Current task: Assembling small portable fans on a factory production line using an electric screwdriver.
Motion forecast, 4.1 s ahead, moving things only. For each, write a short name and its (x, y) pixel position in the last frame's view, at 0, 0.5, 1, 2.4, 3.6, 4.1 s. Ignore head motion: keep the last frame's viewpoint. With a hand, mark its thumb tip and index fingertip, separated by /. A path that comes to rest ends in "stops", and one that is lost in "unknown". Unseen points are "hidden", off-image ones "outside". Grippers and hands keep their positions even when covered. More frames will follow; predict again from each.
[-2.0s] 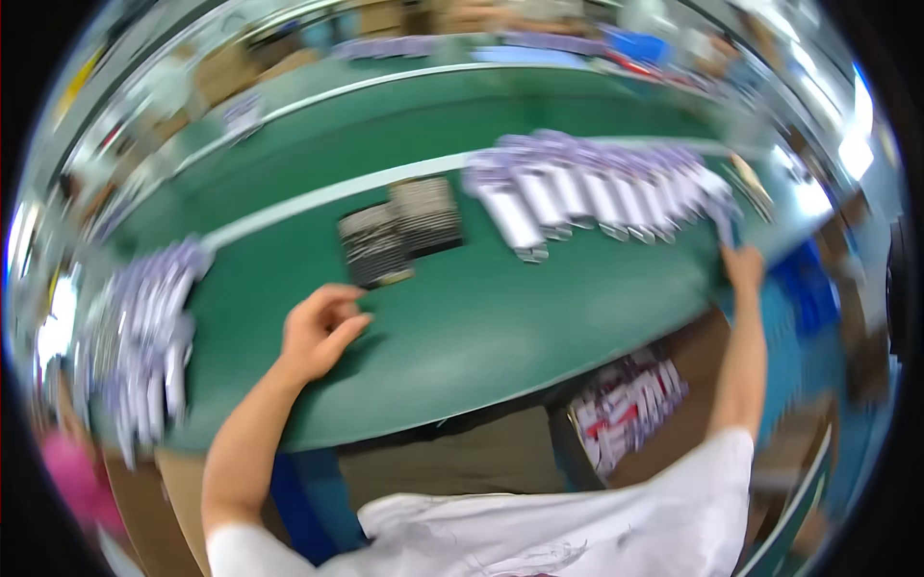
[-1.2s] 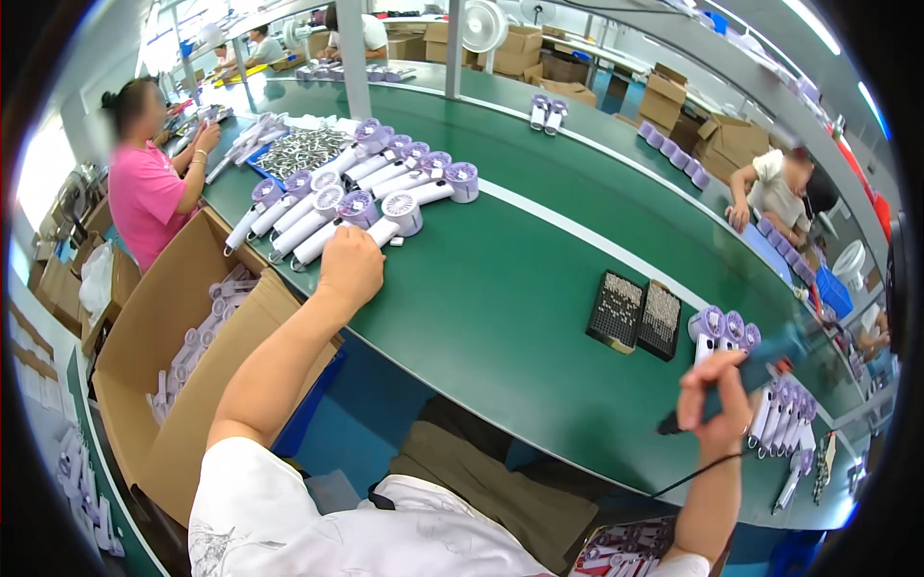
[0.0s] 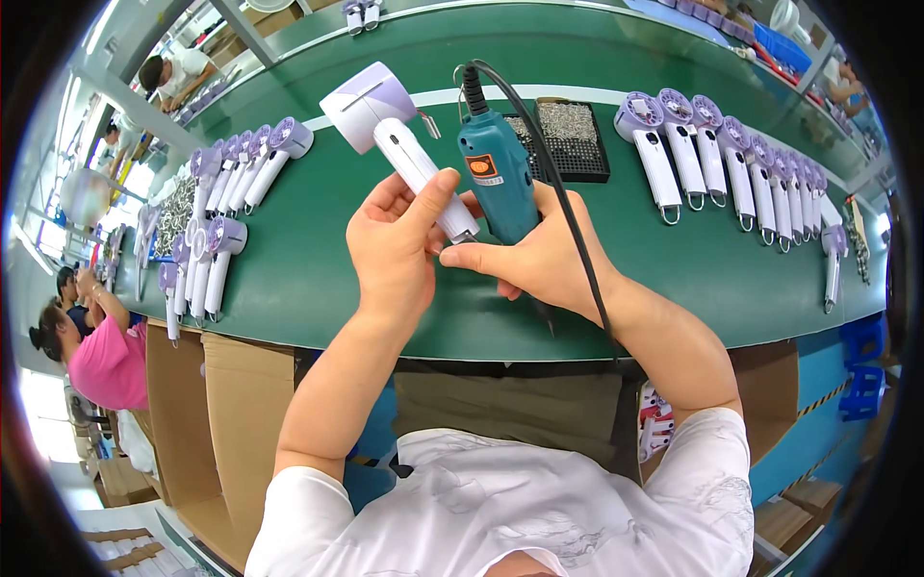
teal corded electric screwdriver: (502, 190) (520, 189) (502, 238) (478, 264) (498, 309) (537, 310)
white and purple handheld fan: (401, 149) (379, 154) (341, 215) (399, 251) (281, 279) (310, 329)
left hand: (441, 171)/(434, 166) (395, 201)/(434, 155) (364, 257)/(394, 192) (465, 294)/(442, 218) (349, 286)/(350, 240) (409, 331)/(390, 277)
right hand: (448, 258)/(473, 220) (467, 257)/(461, 190) (461, 290)/(467, 245) (452, 287)/(459, 245) (500, 332)/(495, 267) (553, 340)/(534, 255)

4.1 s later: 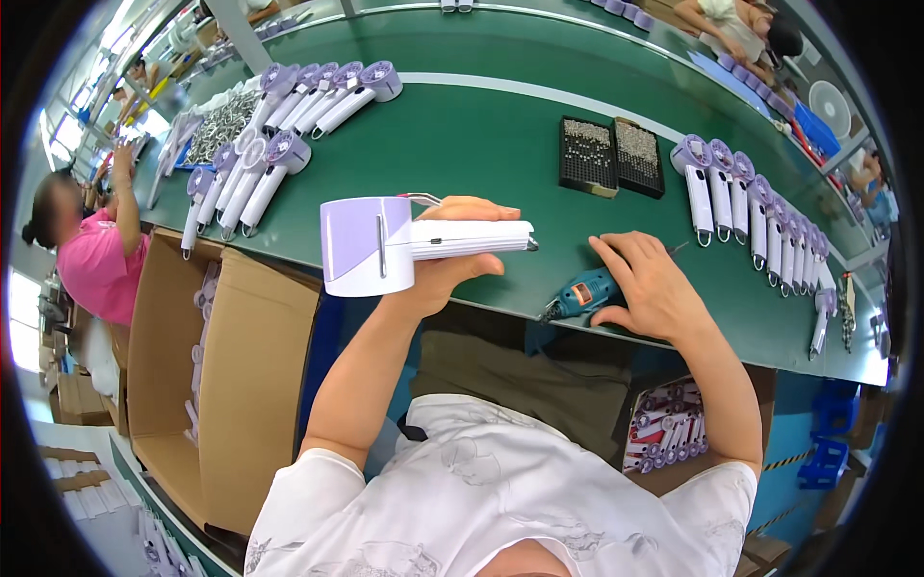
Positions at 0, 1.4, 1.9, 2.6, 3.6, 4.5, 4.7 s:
teal corded electric screwdriver: (599, 286) (630, 287) (630, 287) (607, 288) (690, 82) (653, 89) (646, 89)
white and purple handheld fan: (422, 241) (436, 319) (446, 303) (497, 174) (534, 141) stops
left hand: (501, 273)/(496, 219) (489, 315)/(476, 288) (499, 320)/(487, 273) (517, 212)/(516, 221) (549, 161)/(544, 180) unknown
right hand: (596, 321)/(599, 241) (495, 323)/(493, 284) (481, 321)/(499, 286) (657, 302)/(627, 259) (710, 59)/(672, 67) (638, 66)/(630, 90) (631, 68)/(623, 92)

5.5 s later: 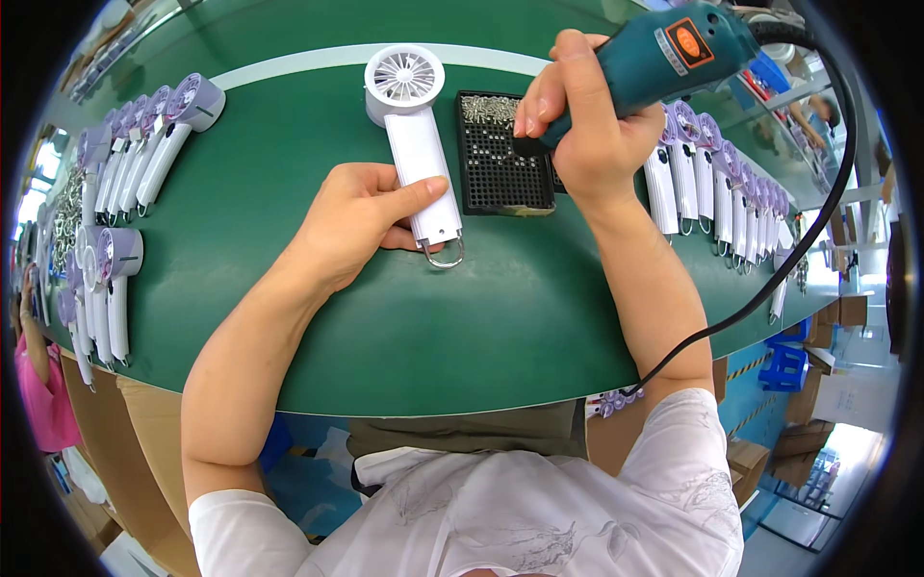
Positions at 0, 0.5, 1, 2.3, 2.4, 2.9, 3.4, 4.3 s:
teal corded electric screwdriver: (635, 75) (676, 188) (648, 177) (604, 186) (614, 204) (583, 218) (547, 238) (552, 242)
white and purple handheld fan: (417, 147) (417, 144) (418, 145) (442, 133) (443, 134) (377, 277) (443, 313) (443, 319)
left hand: (442, 177)/(440, 199) (443, 173)/(443, 198) (445, 172)/(440, 204) (470, 167)/(461, 190) (470, 169)/(455, 194) (365, 328)/(350, 301) (429, 348)/(413, 313) (419, 286)/(435, 196)
right hand: (575, 43)/(561, 39) (728, 137)/(623, 114) (657, 138)/(555, 126) (544, 135)/(533, 135) (562, 139)/(542, 117) (501, 198)/(496, 191) (471, 223)/(468, 219) (470, 232)/(477, 225)

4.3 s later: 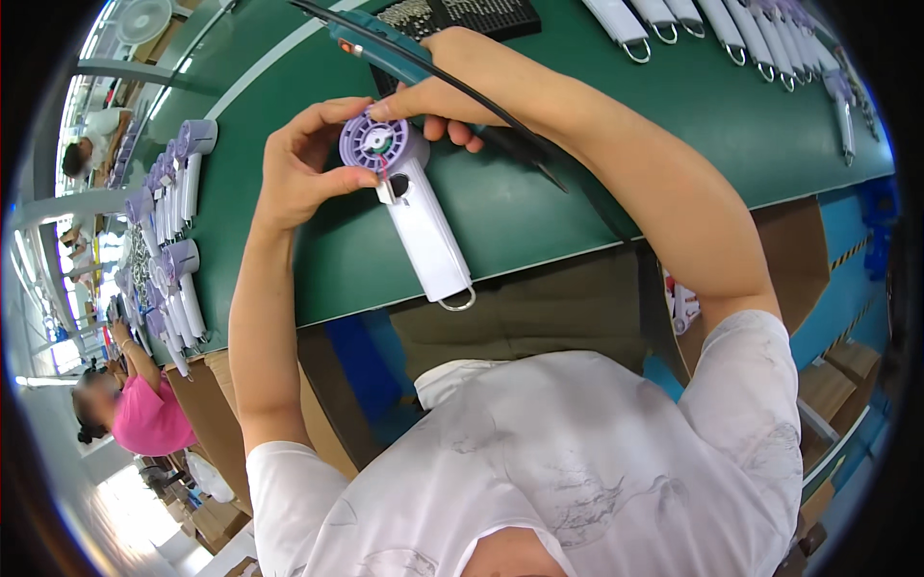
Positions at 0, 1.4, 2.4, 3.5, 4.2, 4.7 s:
teal corded electric screwdriver: (433, 84) outside outside (237, 25) outside outside
white and purple handheld fan: (410, 203) (425, 192) (428, 194) (436, 200) (437, 196) (430, 193)
left hand: (375, 180)/(367, 105) (417, 190)/(400, 109) (415, 186)/(399, 107) (418, 186)/(397, 125) (417, 184)/(400, 114) (411, 185)/(395, 110)
right hand: (386, 116)/(412, 111) outside unknown

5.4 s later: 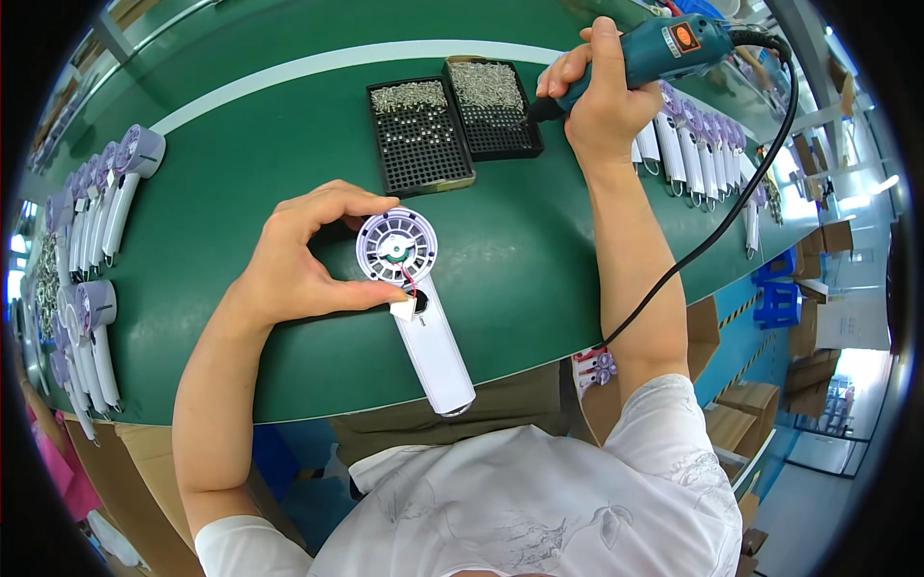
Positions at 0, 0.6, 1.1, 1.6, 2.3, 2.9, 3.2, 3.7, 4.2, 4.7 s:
teal corded electric screwdriver: (632, 62) (632, 62) (618, 44) (653, 96) (572, 118) (486, 73) (492, 67) (496, 5) (469, 17) (444, 21)
white and purple handheld fan: (419, 307) (420, 307) (421, 306) (443, 305) stops
left hand: (395, 294)/(393, 208) (390, 297)/(392, 208) (389, 296)/(391, 208) (418, 291)/(412, 208) (429, 297)/(412, 212) (429, 295)/(410, 204) (430, 296)/(410, 208) (425, 296)/(413, 213) stops
right hand: (602, 27)/(584, 33) (609, 26)/(589, 34) (580, 14)/(564, 35) (688, 32)/(613, 15) (518, 51)/(477, 74) (365, 101)/(375, 132) (372, 110)/(376, 126) outside/(413, 18) outside/(393, 29) (375, 14)/(374, 30)

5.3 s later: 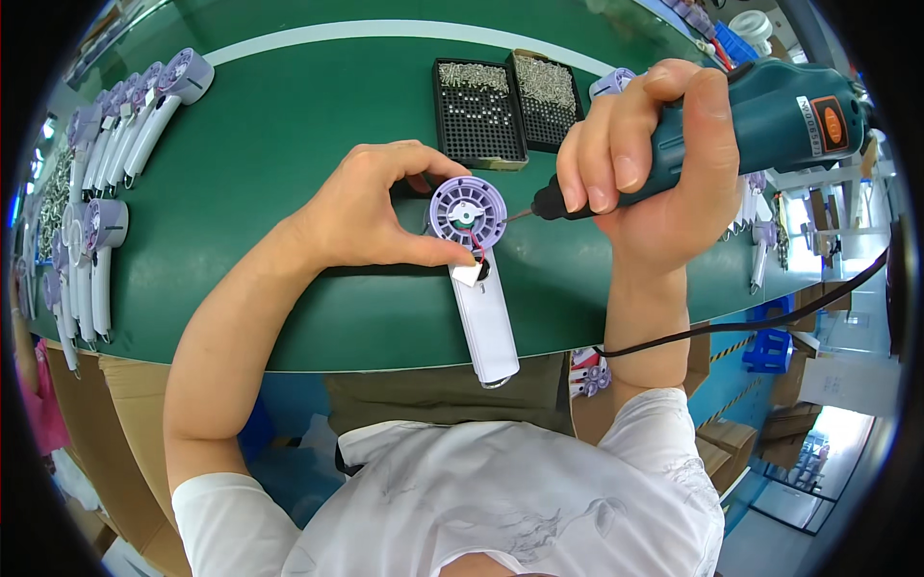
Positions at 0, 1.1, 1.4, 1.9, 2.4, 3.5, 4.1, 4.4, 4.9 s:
teal corded electric screwdriver: (707, 141) (624, 143) (592, 111) (474, 285) (554, 269) (792, 264) (577, 129) (581, 145) (611, 144)
white and purple handheld fan: (478, 277) (472, 279) (464, 270) (461, 226) (549, 230) hidden (756, 281) stops
white and purple handheld fan: (78, 150) (78, 150) (78, 150) (78, 150) (78, 150) (78, 150) (81, 153) (89, 146) (139, 7)
left hand: (455, 258)/(463, 180) (455, 264)/(459, 186) (451, 250)/(454, 183) (429, 218)/(427, 160) (398, 176)/(412, 140) (116, 243)/(101, 243) (83, 165)/(74, 173) (95, 158)/(87, 158) unknown
right hand: (725, 95)/(655, 66) (506, 166)/(521, 159) (490, 148)/(491, 152) (481, 308)/(506, 259) (557, 306)/(573, 278) (778, 242)/(766, 246) (515, 142)/(496, 144) (517, 170)/(502, 163) (536, 158)/(515, 135)

